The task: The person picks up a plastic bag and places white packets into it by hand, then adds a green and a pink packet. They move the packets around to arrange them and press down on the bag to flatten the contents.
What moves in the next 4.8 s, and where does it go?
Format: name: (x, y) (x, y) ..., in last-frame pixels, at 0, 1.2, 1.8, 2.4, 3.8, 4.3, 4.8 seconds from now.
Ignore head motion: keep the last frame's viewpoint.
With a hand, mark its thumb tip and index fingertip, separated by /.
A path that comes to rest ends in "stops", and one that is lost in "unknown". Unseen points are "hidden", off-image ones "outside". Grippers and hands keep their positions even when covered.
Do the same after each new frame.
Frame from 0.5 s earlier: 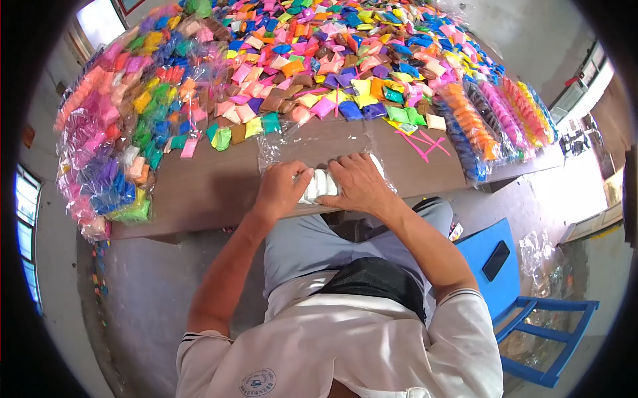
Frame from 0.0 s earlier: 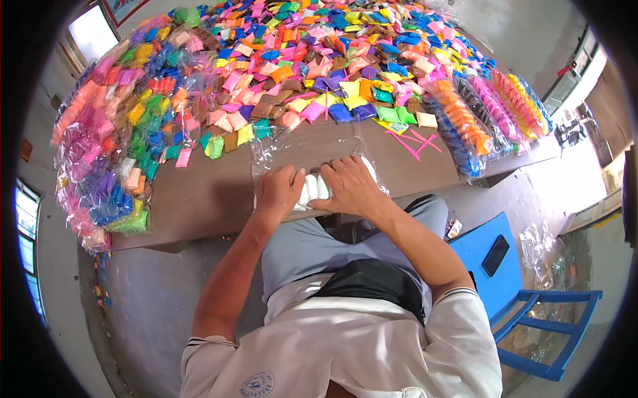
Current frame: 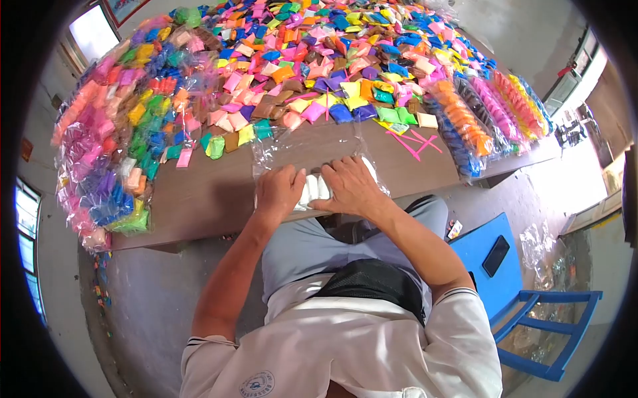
left hand: (303, 174)/(291, 182) (312, 179)/(303, 184) (312, 179)/(304, 184) (310, 184)/(305, 185) (270, 183)/(273, 185) (251, 164)/(263, 179) (245, 188)/(248, 209)
right hand: (317, 203)/(329, 175) (315, 132)/(316, 123) (316, 132)/(315, 128) (327, 189)/(328, 185) (330, 212)/(329, 205) stops

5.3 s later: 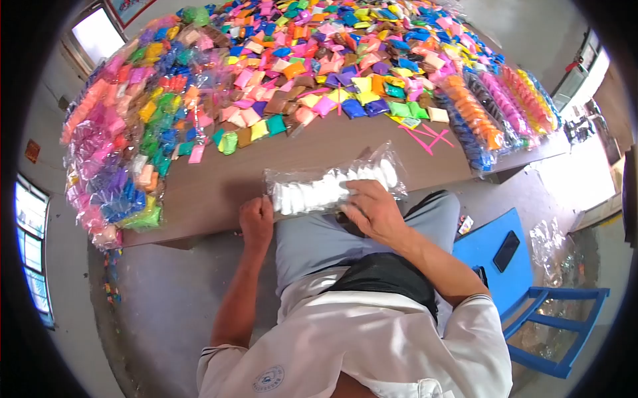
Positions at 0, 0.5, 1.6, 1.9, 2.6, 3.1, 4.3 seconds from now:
clear plastic bag of white packets: (334, 186) (333, 187) (331, 188) (325, 190) (336, 185) (336, 182) (346, 164)
right hand: (347, 212)/(352, 204) (400, 167)/(402, 176) (370, 200)/(374, 167) (346, 198)/(352, 151) (318, 219)/(307, 185) (332, 202)/(320, 183) (338, 152)/(339, 150)

